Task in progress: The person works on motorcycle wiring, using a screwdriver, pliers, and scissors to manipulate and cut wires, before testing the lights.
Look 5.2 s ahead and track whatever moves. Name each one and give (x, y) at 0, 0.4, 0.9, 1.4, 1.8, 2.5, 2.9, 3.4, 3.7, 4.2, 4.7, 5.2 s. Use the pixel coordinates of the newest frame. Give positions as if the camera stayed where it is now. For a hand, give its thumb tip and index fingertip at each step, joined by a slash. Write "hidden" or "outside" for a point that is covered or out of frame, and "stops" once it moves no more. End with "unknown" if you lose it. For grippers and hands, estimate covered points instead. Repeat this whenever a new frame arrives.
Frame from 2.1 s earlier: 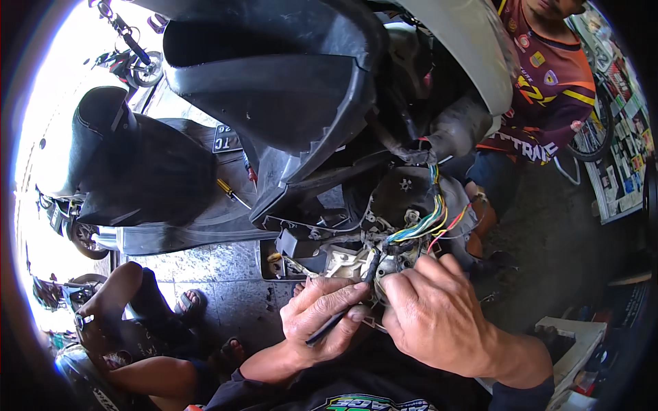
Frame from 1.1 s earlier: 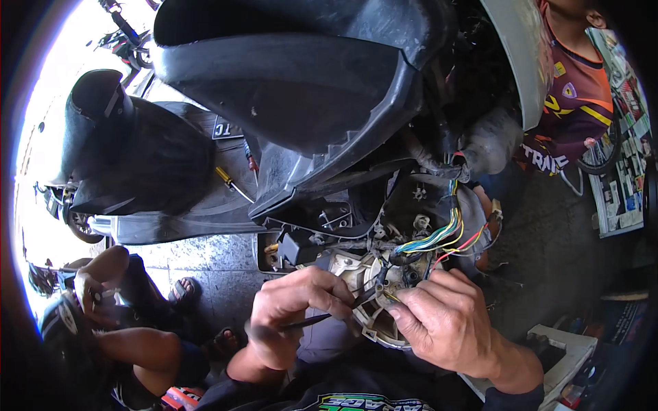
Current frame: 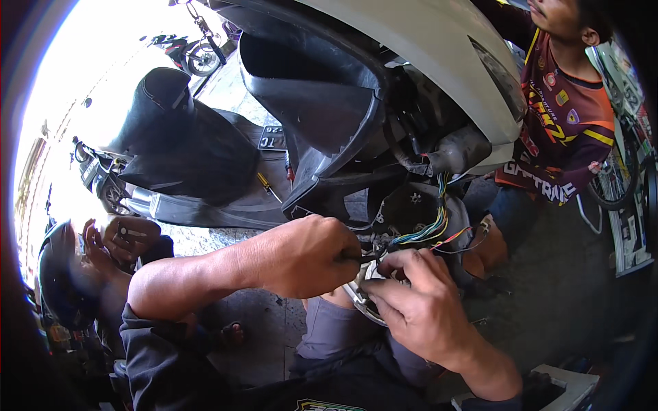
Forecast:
black-handled scissors: hidden hidden hidden hidden hidden (440, 343) (471, 342) (526, 334) (452, 361) (425, 346) (417, 343) (413, 338)
black wire sleeve: (368, 258) (377, 290) (369, 305) (346, 334) (347, 326) (320, 317) (349, 309) (362, 329) (371, 342) (372, 345) (377, 345) (378, 343)
handlebar cover with white speedometer housing: (370, 279) (394, 284) stops
multicolored wiring harness: (411, 238) (413, 250) (413, 253) (414, 248) (424, 243) (405, 227) (408, 244) (408, 246) (420, 253) (426, 258) (432, 257) (433, 256)
left hand: (352, 267)/(339, 269) (375, 308)/(374, 308) (368, 319)/(357, 325) (373, 274)/(373, 283) (376, 274)/(372, 283) (345, 273)/(340, 272) (371, 279)/(375, 283) (376, 284)/(375, 295) (394, 311)/(394, 308) (396, 315)/(387, 318) (399, 317)/(397, 317) (399, 321)/(390, 315)
right hand: (379, 295)/(374, 280) (401, 308)/(410, 295) (387, 317)/(395, 309) (378, 319)/(384, 306) (382, 318)/(390, 299) (438, 349)/(442, 348) (438, 349)/(443, 356) (512, 339)/(515, 339) (435, 374)/(450, 364) (425, 358)/(430, 349) (416, 354)/(421, 341) (410, 343)/(417, 336)

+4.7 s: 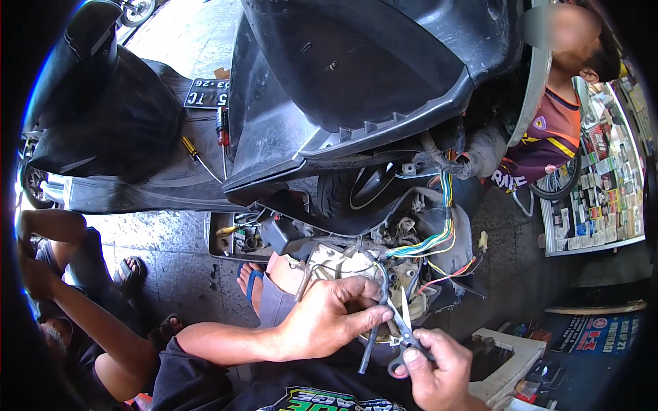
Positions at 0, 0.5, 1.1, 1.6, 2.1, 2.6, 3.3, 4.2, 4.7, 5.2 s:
black-handled scissors: (406, 337) (402, 333) (411, 330) (407, 319) (388, 324) (367, 338) (365, 328) (439, 357) (451, 272) (548, 301)
black wire sleeve: (369, 347) (370, 346) (360, 352) (351, 350) (355, 346) (341, 346) (346, 329) (351, 299) (306, 250) hidden
handlebar cover with white speedometer housing: (360, 269) (360, 269) (360, 269) (360, 269) (360, 269) (360, 269) (360, 269) (360, 269) (370, 279) (371, 282)
left hand: (389, 316)/(382, 314) (388, 320)/(375, 314) (386, 322)/(384, 312) (374, 331)/(381, 322) (384, 286)/(376, 312) (372, 295)/(379, 311) (365, 309)/(364, 306) (333, 278)/(334, 283) (309, 269)/(308, 268) (199, 265)/(191, 270)
right hand: (409, 348)/(409, 335) (402, 339)/(404, 330) (418, 341)/(419, 336) (420, 328)/(421, 324) (400, 339)/(399, 323) (376, 372)/(357, 366) (362, 370)/(333, 361) (452, 379)/(383, 403) (412, 311)/(427, 283) (525, 330)/(504, 303)

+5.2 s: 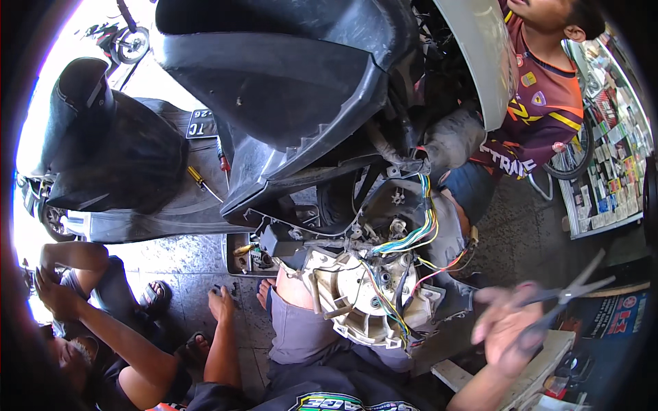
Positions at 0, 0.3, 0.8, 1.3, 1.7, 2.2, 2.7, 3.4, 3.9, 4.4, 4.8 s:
multicolored wiring harness: (403, 242) (403, 242) (403, 242) (408, 246) (405, 244) (396, 241) (400, 240) (403, 236) (421, 235) (408, 246) (405, 244)
orange-handled pliers: hidden hidden hidden hidden (434, 337) (450, 340) stops
left hand: (220, 285)/(213, 290) (219, 285)/(224, 282) outside (351, 331)/(380, 313) (360, 320)/(382, 304) (371, 316)/(381, 302) (383, 315)/(396, 295) (406, 306)/(404, 292) (425, 281)/(408, 285) (304, 374)/(313, 350) (339, 394)/(337, 373)
right hand: (535, 334)/(512, 304) (461, 309)/(460, 312) (426, 316)/(425, 318) (410, 316)/(419, 315) (448, 325)/(439, 324) (419, 372)/(373, 364) (465, 340)/(459, 326) (485, 318)/(490, 268) (451, 358)/(458, 338) (451, 333)/(448, 322) (444, 339)/(439, 330)

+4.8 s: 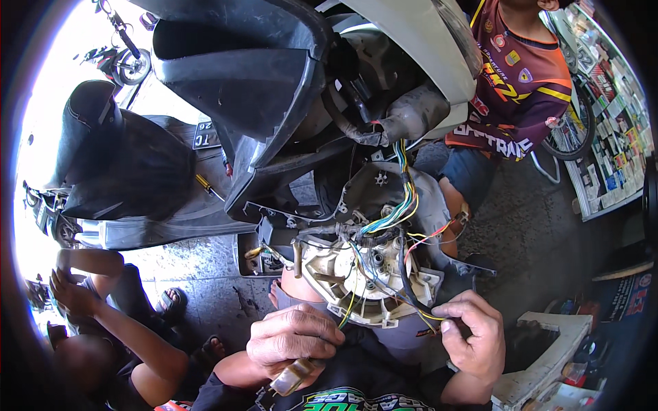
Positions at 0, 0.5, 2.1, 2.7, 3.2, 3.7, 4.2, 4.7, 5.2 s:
handlebar cover with white speedometer housing: (368, 271) (368, 271) (368, 271) (368, 271) (368, 271) (363, 273) (358, 270) (358, 259) (376, 285)
multicolored wiring harness: (391, 218) (390, 216) (387, 216) (392, 218) (395, 219) (400, 218) (404, 224) (412, 230) (420, 232)
left hand: (330, 368)/(330, 349) (338, 370)/(337, 350) (340, 373)/(340, 358) (356, 374)/(367, 365) (369, 372)/(381, 363) (398, 368)/(412, 356) (386, 364)/(402, 347) (384, 323)/(374, 273) (370, 268)/(362, 245)
right hand: (446, 322)/(440, 312) (441, 336)/(438, 319) outside (403, 365)/(404, 358) (402, 289)/(398, 275) (382, 263)/(377, 268) (382, 270)/(386, 263) (390, 267)/(389, 261) (387, 272)/(386, 272)

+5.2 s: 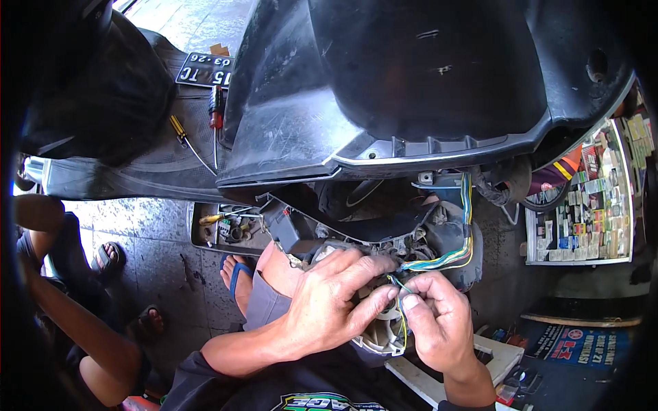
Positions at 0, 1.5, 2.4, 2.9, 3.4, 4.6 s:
multicolored wiring harness: (436, 261) (433, 262) (429, 271) (419, 269) stops
left hand: (388, 291)/(385, 265) (372, 280)/(382, 264) (370, 282)/(383, 273) (358, 281)/(371, 272) (362, 286)/(374, 270) (364, 285)/(375, 270)
right hand: (407, 298)/(404, 297) (402, 294)/(406, 279) (385, 303)/(410, 321) (384, 310)/(395, 309) (403, 308)/(407, 297) (411, 313)/(417, 300)

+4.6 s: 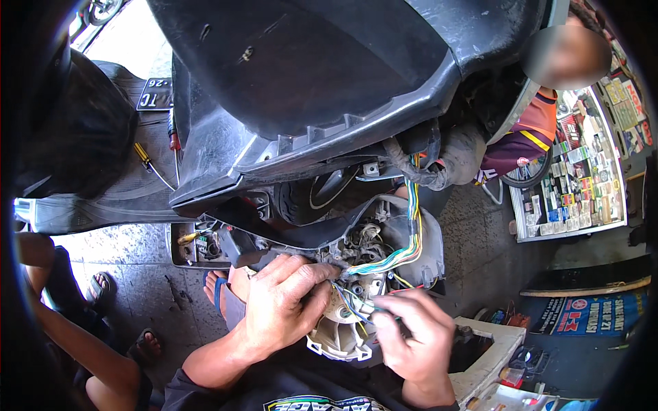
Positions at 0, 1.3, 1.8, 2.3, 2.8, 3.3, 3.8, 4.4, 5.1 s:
handlebar cover with white speedometer housing: (347, 311) (351, 302) (352, 301) (343, 307) (346, 307) (350, 304) (348, 301) (350, 305) (374, 321)
multicolored wiring harness: (382, 264) (390, 258) (390, 257) (390, 256) (383, 254) (386, 255) (385, 257) (387, 268) (406, 267)
left hand: (325, 287)/(332, 271) (302, 277)/(312, 260) (314, 287)/(317, 274) (323, 298)/(331, 283) (316, 295)/(325, 281) (315, 302)/(325, 287) (317, 301)/(328, 285) (322, 302)/(324, 288) (396, 283)/(392, 262)
right hand: (376, 313)/(380, 299) (413, 259)/(428, 209) (422, 257)/(432, 213) (424, 256)/(437, 209) (436, 251)/(445, 219) (450, 259)/(450, 247) (412, 229)/(427, 199) (405, 254)/(435, 204) (421, 270)/(436, 217)

